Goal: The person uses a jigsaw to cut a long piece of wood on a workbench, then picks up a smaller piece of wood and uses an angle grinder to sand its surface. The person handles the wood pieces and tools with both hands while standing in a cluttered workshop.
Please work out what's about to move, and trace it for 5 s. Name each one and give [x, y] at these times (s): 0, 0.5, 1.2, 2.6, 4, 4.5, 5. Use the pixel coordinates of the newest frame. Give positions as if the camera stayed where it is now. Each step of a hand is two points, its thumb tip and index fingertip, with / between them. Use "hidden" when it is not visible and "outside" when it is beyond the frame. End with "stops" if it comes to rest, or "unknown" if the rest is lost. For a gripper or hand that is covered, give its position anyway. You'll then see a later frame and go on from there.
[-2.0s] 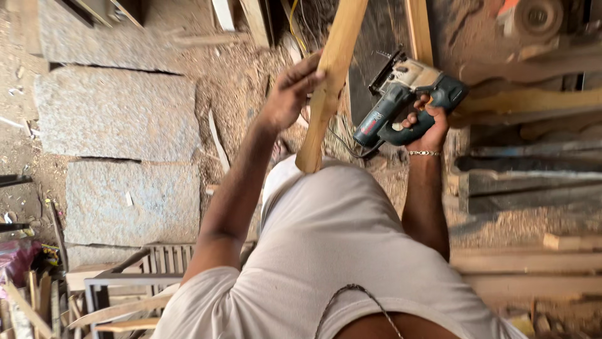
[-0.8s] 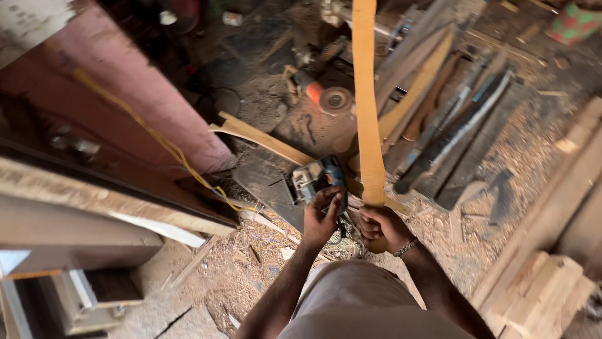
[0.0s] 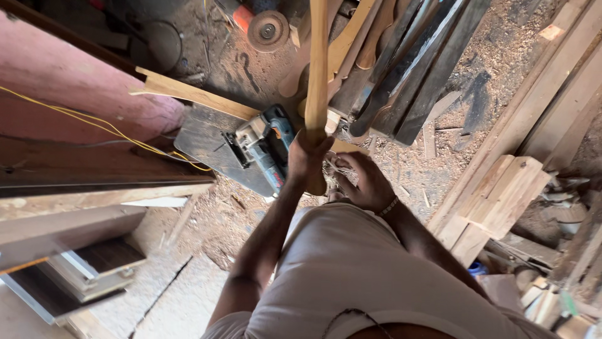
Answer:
yellow wooden sword blank: [318, 61] [354, 25] [317, 88] [317, 88] [317, 88] [359, 32] [371, 40]
yellow wooden sword blank: [350, 33] [350, 33] [350, 33] [350, 33] [350, 33] [362, 41] [376, 43]
brown wooden sword blank: [297, 66] [297, 66] [297, 66] [297, 66] [297, 66] [297, 66] outside
left hand: [332, 141]/[318, 138] [343, 73]/[325, 52] [323, 224]/[319, 214] [357, 149]/[336, 129] [345, 117]/[327, 111] [352, 87]/[313, 70] [293, 105]/[277, 93]
right hand: [338, 178]/[339, 158] [376, 174]/[373, 163] [386, 172]/[382, 162] [468, 48]/[461, 31] outside [381, 34]/[359, 23] outside

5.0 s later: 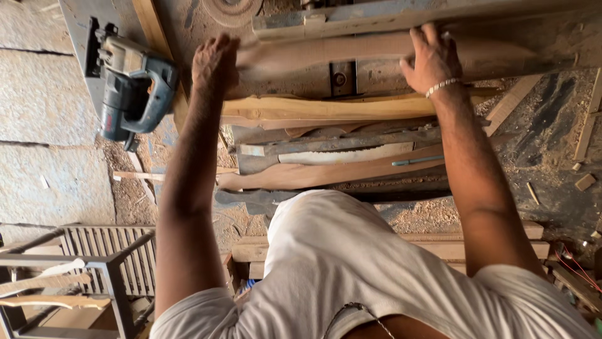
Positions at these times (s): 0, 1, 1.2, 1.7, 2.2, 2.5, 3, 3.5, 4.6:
yellow wooden sword blank: [357, 105] [367, 67] [363, 94] [361, 78] [358, 68] [347, 83] [346, 87] [347, 101] [257, 183]
yellow wooden sword blank: [357, 112] [369, 69] [364, 97] [363, 82] [362, 69] [351, 87] [349, 90] [355, 100] [355, 90]
brown wooden sword blank: [376, 49] [374, 87] stops
left hand: [240, 69]/[240, 41] [272, 84]/[266, 54] [279, 109]/[275, 80] [264, 98]/[264, 67] unknown
right hand: [401, 64]/[416, 29] [405, 86]/[413, 58] [402, 110]/[406, 82] [398, 95]/[403, 68] [396, 85]/[402, 59] [383, 95]/[388, 65] [386, 102]/[388, 61] [386, 113]/[391, 77] [381, 81]/[384, 67]

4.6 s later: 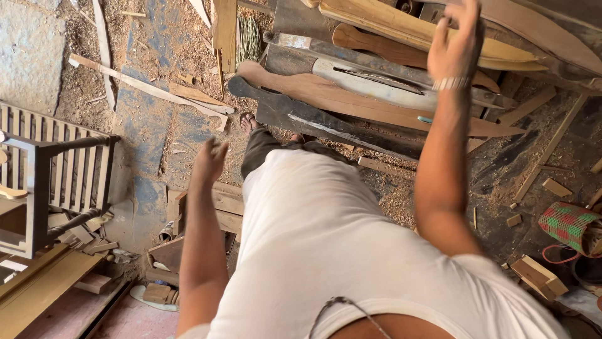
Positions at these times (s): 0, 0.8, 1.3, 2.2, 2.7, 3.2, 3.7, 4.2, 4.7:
long yellow wood offcut: [225, 33] [225, 33] [225, 33] [225, 33] [225, 33] outside outside outside [226, 5]
left hand: [225, 145]/[213, 139] [226, 183]/[219, 185] [160, 191]/[135, 197] [114, 211]/[116, 217] [159, 212]/[149, 220] [174, 215]/[176, 215] [195, 224]/[199, 224] [176, 216]/[178, 215] [184, 220]/[190, 221]
right hand: [444, 26]/[456, 10] [348, 116]/[355, 97] [332, 118]/[338, 97] [186, 170]/[190, 144] [205, 117]/[223, 86] [240, 16]/[258, 16] [272, 13]/outside [317, 20]/[327, 13] [249, 81]/[268, 77]

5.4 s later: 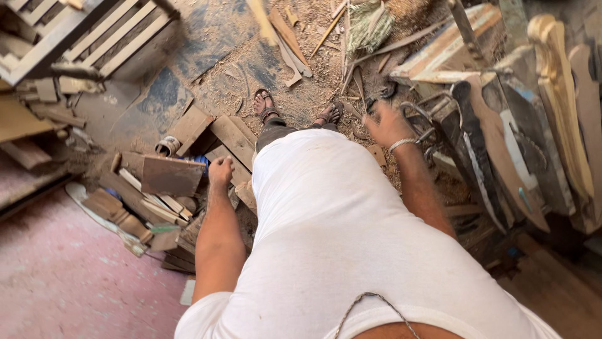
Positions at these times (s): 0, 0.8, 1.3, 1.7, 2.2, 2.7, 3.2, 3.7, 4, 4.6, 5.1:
left hand: [231, 152]/[229, 154] [226, 110]/[225, 109] [214, 125]/[215, 131] [254, 63]/[252, 64] [285, 65]/[279, 61] [278, 74]/[269, 71] [291, 59]/[282, 55] [242, 37]/[236, 42] outside outside [285, 50]/[277, 47]
right hand: [366, 119]/[376, 109] [355, 192]/[353, 194] [353, 177]/[348, 179] [347, 182]/[343, 183] [378, 164]/[374, 164] [377, 161]/[372, 162] [392, 151]/[386, 153] [382, 107]/[371, 116] [402, 41]/[384, 60] [406, 83]/[411, 84] [476, 127]/[509, 143]

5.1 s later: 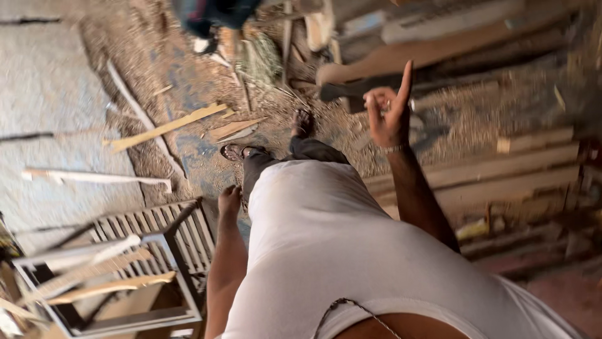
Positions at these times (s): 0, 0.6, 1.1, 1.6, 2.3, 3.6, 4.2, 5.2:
blue jigsaw: [214, 14] [214, 14] [214, 14] outside outside outside stops
orange angle grinder: hidden hidden hidden outside outside hidden [116, 119] [357, 144]
left hand: [238, 184]/[235, 183] [229, 159]/[221, 157] [236, 113]/[206, 94] [228, 16]/outside outside outside [102, 138]/[117, 145] [318, 203]/[317, 167]
right hand: [371, 95]/[411, 66] [413, 113]/[445, 100] [358, 112]/[359, 103] [318, 111]/[319, 101] [363, 101]/[365, 89] [339, 105]/[343, 97] [227, 67]/[223, 55] [340, 175]/[339, 152]

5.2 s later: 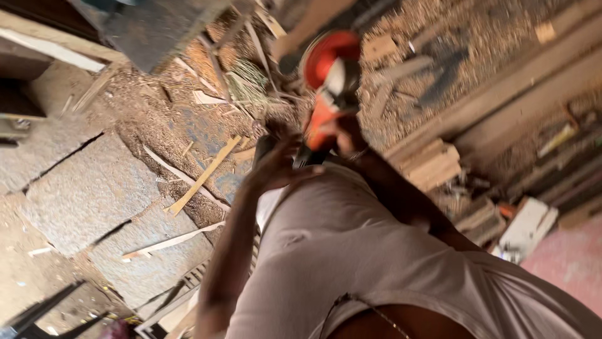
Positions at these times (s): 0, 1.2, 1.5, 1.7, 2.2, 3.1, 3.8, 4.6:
orange angle grinder: [327, 99] [460, 108] [488, 61] [490, 51] [504, 46] [497, 66] [488, 84] [538, 32]
left hand: [315, 169]/[303, 139] [324, 78]/[326, 75] outside outside [331, 37]/[318, 4] [311, 47]/[306, 40] [351, 49]/[333, 16] [471, 59]/[457, 49]
right hand: [320, 133]/[312, 113] [476, 95]/[469, 100] [500, 42]/[489, 49] [507, 28]/[493, 34] [523, 21]/[508, 26] [521, 43]/[499, 49] [515, 62]/[502, 63] [558, 10]/[549, 14]

